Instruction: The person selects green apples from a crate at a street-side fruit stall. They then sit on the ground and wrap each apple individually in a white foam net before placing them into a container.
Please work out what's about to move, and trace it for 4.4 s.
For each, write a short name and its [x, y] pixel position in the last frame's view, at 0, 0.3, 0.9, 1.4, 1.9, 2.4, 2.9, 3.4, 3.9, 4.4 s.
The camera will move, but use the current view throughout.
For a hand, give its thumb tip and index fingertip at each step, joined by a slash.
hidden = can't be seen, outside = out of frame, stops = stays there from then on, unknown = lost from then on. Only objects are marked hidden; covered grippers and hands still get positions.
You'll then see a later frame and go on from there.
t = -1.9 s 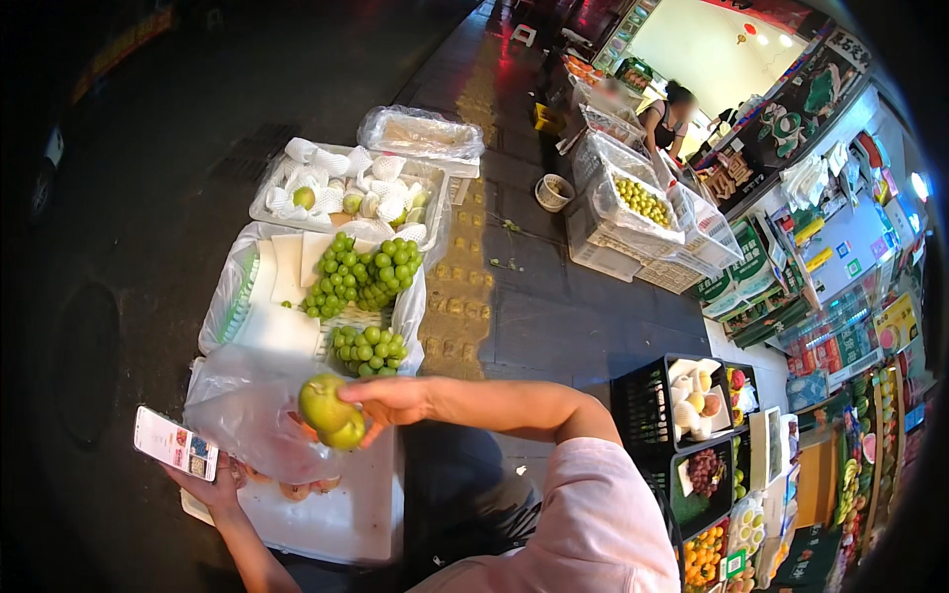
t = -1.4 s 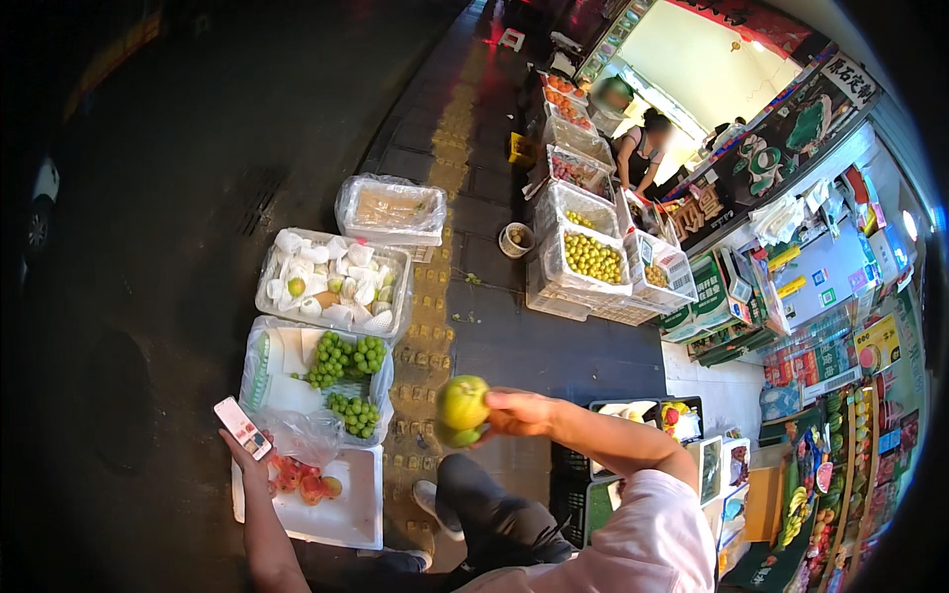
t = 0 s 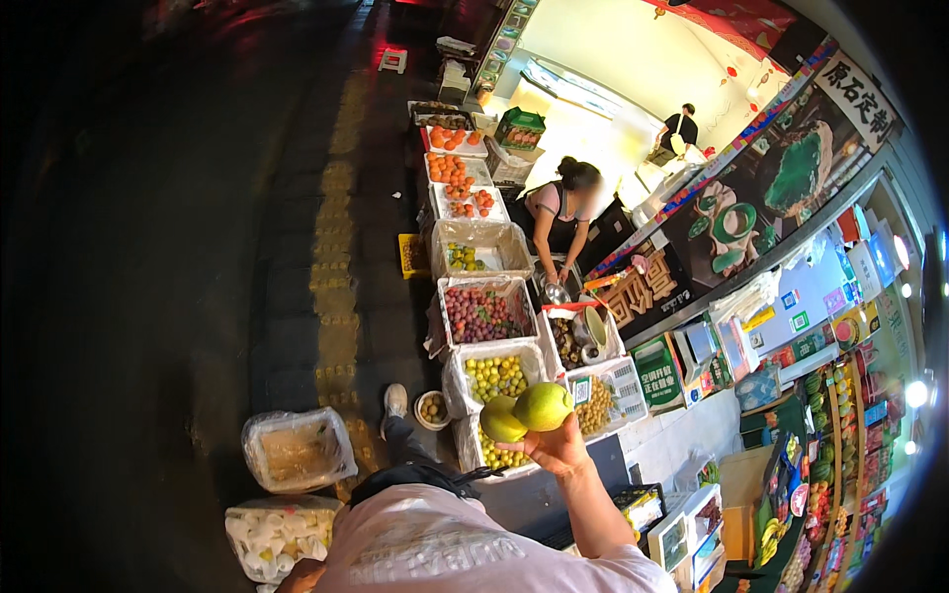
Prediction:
green apple: [544, 406] [523, 254] [483, 149] [450, 100] [449, 73] [421, 69] [388, 73] [400, 68] [385, 83] [412, 86]
green apple: [503, 420] [490, 262] [455, 152] [429, 102] [431, 73] [407, 70] [379, 72] [379, 80] [375, 81] [415, 76]
left hand: [329, 556]/[329, 564] [307, 444]/[305, 455] [304, 260]/[297, 266] [288, 223]/[282, 230] [312, 168]/[310, 175] [331, 133]/[334, 137] [375, 81]/[394, 69] [377, 78]/[388, 81] [373, 78]/[381, 84] [413, 72]/[419, 78]
right hand: [573, 416]/[521, 394] [550, 257]/[509, 248] [496, 144]/[479, 151] [459, 92]/[449, 104] [457, 69]/[448, 76] [424, 62]/[423, 75] [389, 66]/[389, 81] [403, 64]/[400, 72] [399, 82]/[392, 81] [427, 84]/[416, 83]

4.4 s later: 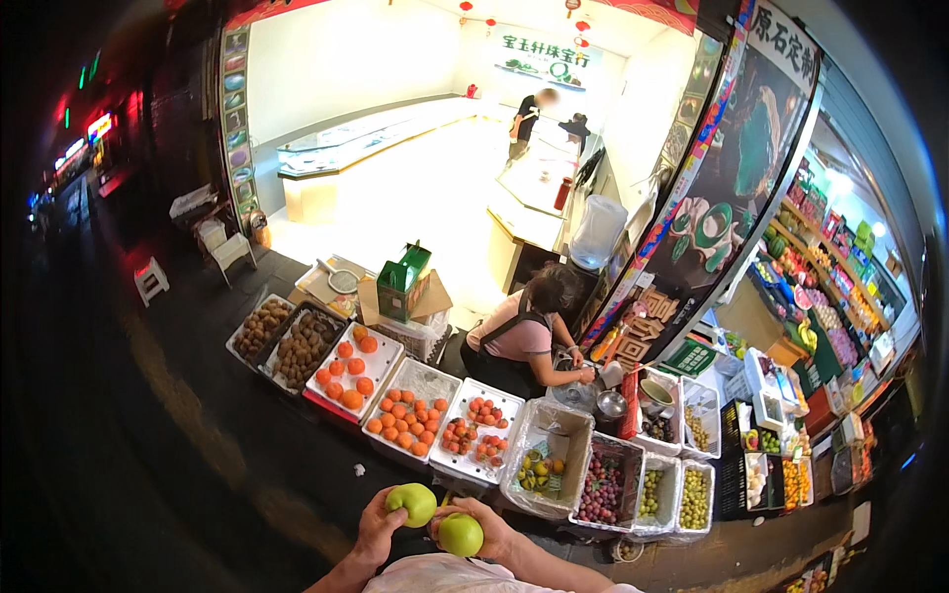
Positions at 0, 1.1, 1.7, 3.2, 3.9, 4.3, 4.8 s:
green apple: [460, 535] [461, 460] [435, 480] [428, 506] [486, 557] [532, 586] outside
green apple: [411, 506] [454, 416] [436, 431] [437, 456] [500, 512] [542, 544] [544, 540]
left hand: [406, 510]/[404, 489] [435, 413]/[451, 388] [416, 422]/[439, 399] [415, 445]/[416, 440] [480, 504]/[480, 500] [516, 525]/[515, 516] [607, 573]/[618, 566]
right hand: [457, 498]/[436, 514] [482, 414]/[442, 426] [468, 435]/[428, 439] [464, 463]/[426, 465] [525, 519]/[480, 517] [571, 547]/[525, 547] [589, 538]/[546, 540]

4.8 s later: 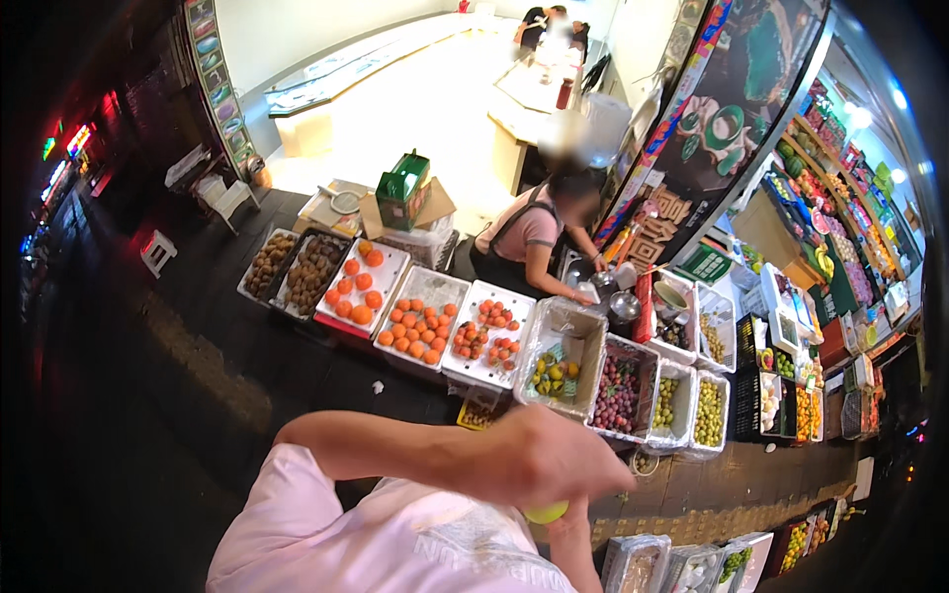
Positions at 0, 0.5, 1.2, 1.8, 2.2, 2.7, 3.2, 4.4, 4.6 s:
green apple: [546, 511] [529, 483] [502, 471] [500, 473] [496, 478] [481, 474] [482, 483] [477, 506] [497, 515]
green apple: [546, 443] [546, 438] [522, 423] [519, 425] [515, 431] [496, 424] [502, 437] [503, 461] [516, 470]
left hand: [596, 484]/[609, 476] [533, 576]/[564, 574] [481, 395]/[482, 394] [482, 404]/[478, 399] [481, 407]/[480, 406] [465, 403]/[465, 400] [482, 413]/[478, 411] [496, 451]/[518, 440] [506, 462]/[530, 444]
right hand: [594, 443]/[547, 443] [577, 449]/[531, 444] [554, 433]/[506, 424] [551, 436]/[503, 425] [547, 439]/[500, 430] [530, 431]/[482, 425] [533, 446]/[488, 435] [534, 475]/[488, 459] [551, 481]/[502, 468]

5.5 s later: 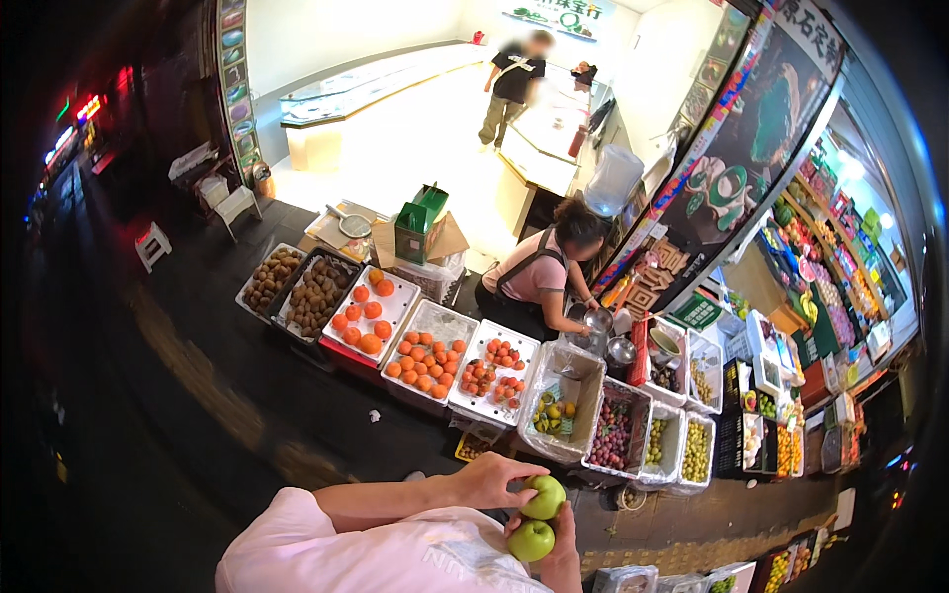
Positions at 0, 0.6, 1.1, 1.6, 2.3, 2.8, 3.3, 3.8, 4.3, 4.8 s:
green apple: [531, 540] [500, 500] [508, 443] [536, 411] [494, 398] [486, 396] [495, 398] [499, 401] [502, 380] [494, 366]
green apple: [543, 497] [499, 453] [503, 398] [535, 367] [499, 351] [489, 349] [499, 352] [501, 352] [503, 340] [486, 321]
left hand: [532, 494]/[548, 469] [486, 448]/[501, 426] [494, 388]/[502, 370] [529, 356]/[533, 342] [497, 334]/[504, 324] [485, 333]/[493, 325] [496, 339]/[507, 329] [491, 334]/[506, 323] [478, 316]/[475, 317] [488, 305]/[497, 300]
right hand: [572, 501]/[525, 493] [536, 449]/[497, 451] [535, 398]/[506, 405] [562, 371]/[522, 374] [532, 363]/[486, 361] [524, 359]/[479, 357] [532, 360]/[488, 357] [534, 365]/[488, 359] [536, 339]/[484, 342] [520, 321]/[477, 325]

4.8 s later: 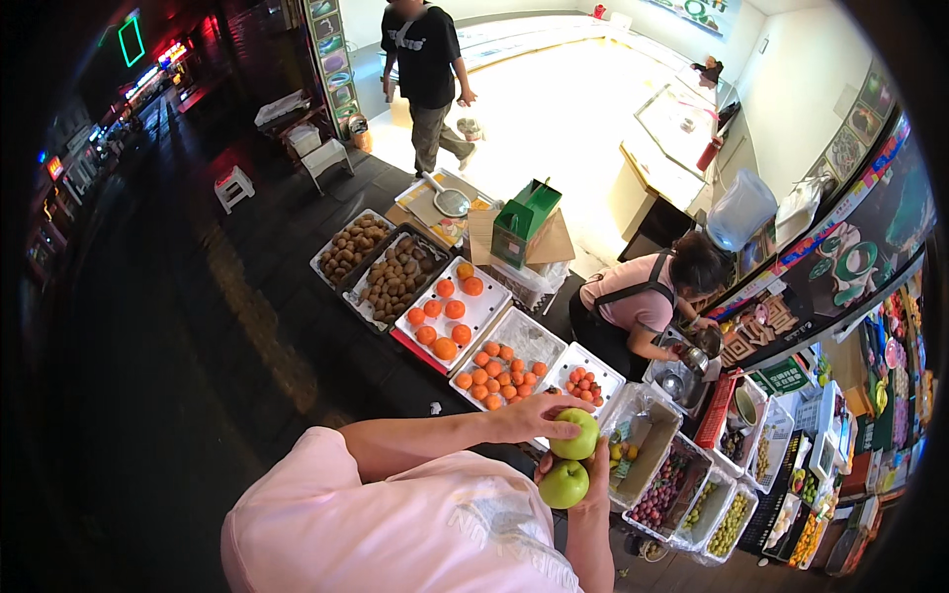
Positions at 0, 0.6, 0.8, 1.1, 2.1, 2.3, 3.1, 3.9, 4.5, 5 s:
green apple: [564, 483] [559, 471] [560, 468] [559, 465] [565, 460] [566, 459] [552, 459] [561, 476] [546, 498] [551, 498]
green apple: [572, 433] [555, 396] [568, 417] [567, 415] [561, 382] [556, 383] [578, 407] [573, 430] [559, 451] [561, 451]
left hand: [579, 430]/[593, 410] [542, 373]/[561, 368] [571, 404]/[580, 390] [569, 409]/[576, 386] [543, 362]/[571, 377] [537, 361]/[565, 382] [576, 427]/[578, 377] [557, 400]/[578, 398] [564, 423]/[582, 423] [563, 422]/[581, 420]
right hand: [611, 435]/[561, 428] [598, 426]/[553, 421] [604, 421]/[557, 414] [601, 418]/[557, 412] [598, 423]/[578, 403] [603, 421]/[574, 404] [581, 430]/[577, 392] [554, 453]/[594, 410] [556, 471]/[559, 428] [555, 470]/[560, 434]

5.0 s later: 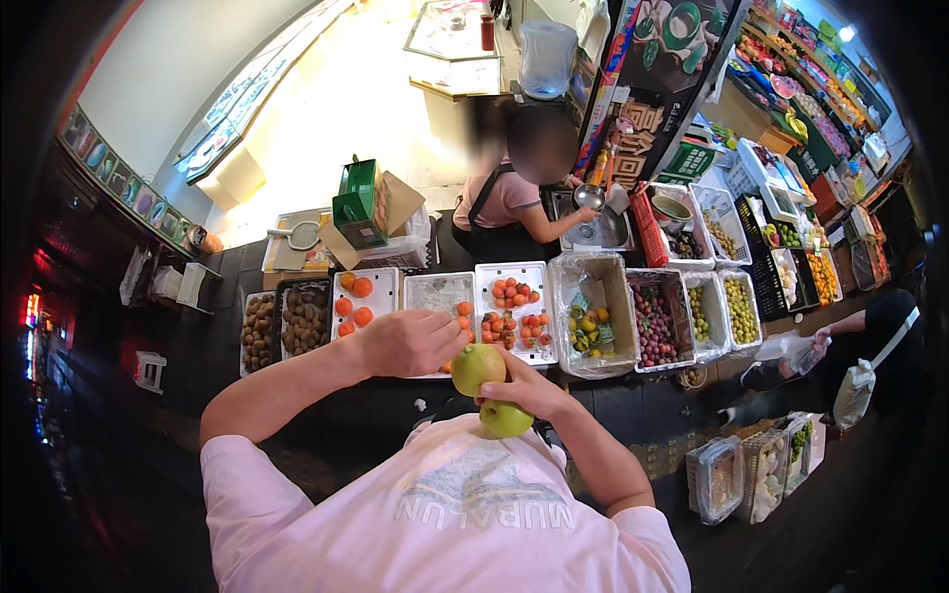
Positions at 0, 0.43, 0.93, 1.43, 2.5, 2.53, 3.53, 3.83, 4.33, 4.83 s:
green apple: [506, 415] [509, 424] [505, 420] [500, 415] [503, 485] [510, 490] [725, 590] [754, 565] [783, 543] [802, 556]
green apple: [479, 369] [480, 376] [482, 347] [470, 361] [496, 427] [504, 433] [733, 558] [774, 545] [796, 527] [815, 552]
left hand: [449, 345]/[462, 332] [451, 345]/[459, 339] [452, 341]/[444, 338] [446, 334]/[445, 332] [487, 384]/[509, 385] [497, 391]/[517, 392] [738, 541]/[732, 540] [753, 529]/[745, 536] [790, 508]/[783, 515] [809, 540]/[806, 536]
right hand: [481, 389]/[472, 355] [486, 393]/[468, 368] [470, 378]/[500, 325] [471, 382]/[466, 345] [516, 436]/[474, 424] [523, 444]/[480, 430] [752, 582]/[737, 560] [776, 564]/[769, 536] [799, 543]/[792, 516] [812, 563]/[814, 545]

